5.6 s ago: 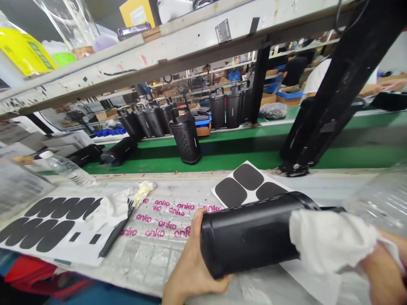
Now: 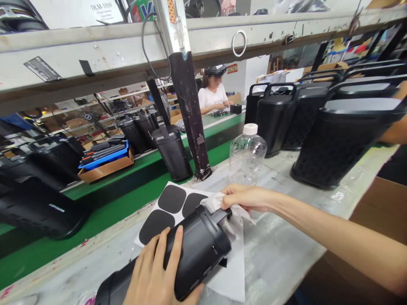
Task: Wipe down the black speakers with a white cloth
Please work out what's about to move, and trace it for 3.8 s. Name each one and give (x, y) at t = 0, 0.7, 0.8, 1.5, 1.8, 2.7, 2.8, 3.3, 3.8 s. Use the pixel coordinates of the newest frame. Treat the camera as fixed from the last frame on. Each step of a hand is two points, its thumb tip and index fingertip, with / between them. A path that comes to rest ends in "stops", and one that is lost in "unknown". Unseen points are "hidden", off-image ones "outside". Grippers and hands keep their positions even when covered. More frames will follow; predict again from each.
white wiping cloth: (228, 210) (228, 211) (228, 211) (228, 211) (196, 184) (209, 207) stops
left hand: (183, 272)/(179, 229) (185, 272)/(180, 229) (185, 272)/(180, 228) (183, 272)/(180, 227) (183, 270)/(177, 227) (187, 282)/(184, 231) stops
right hand: (223, 210)/(224, 210) (227, 209)/(221, 211) (225, 208)/(219, 211) (225, 208)/(223, 210) (201, 204)/(199, 209) (210, 219)/(219, 210) (210, 214)/(218, 206) (211, 217)/(218, 210) (210, 215)/(220, 206)

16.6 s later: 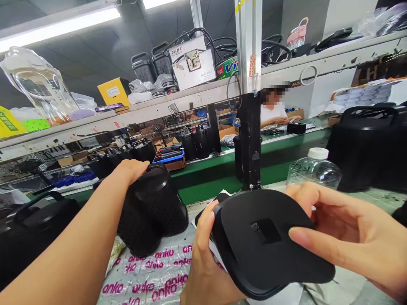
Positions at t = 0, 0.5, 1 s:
black adhesive base pad: (273, 237) (268, 240) (261, 239)
right hand: (289, 228)/(300, 220) (272, 225)/(277, 209) (273, 241)/(283, 224)

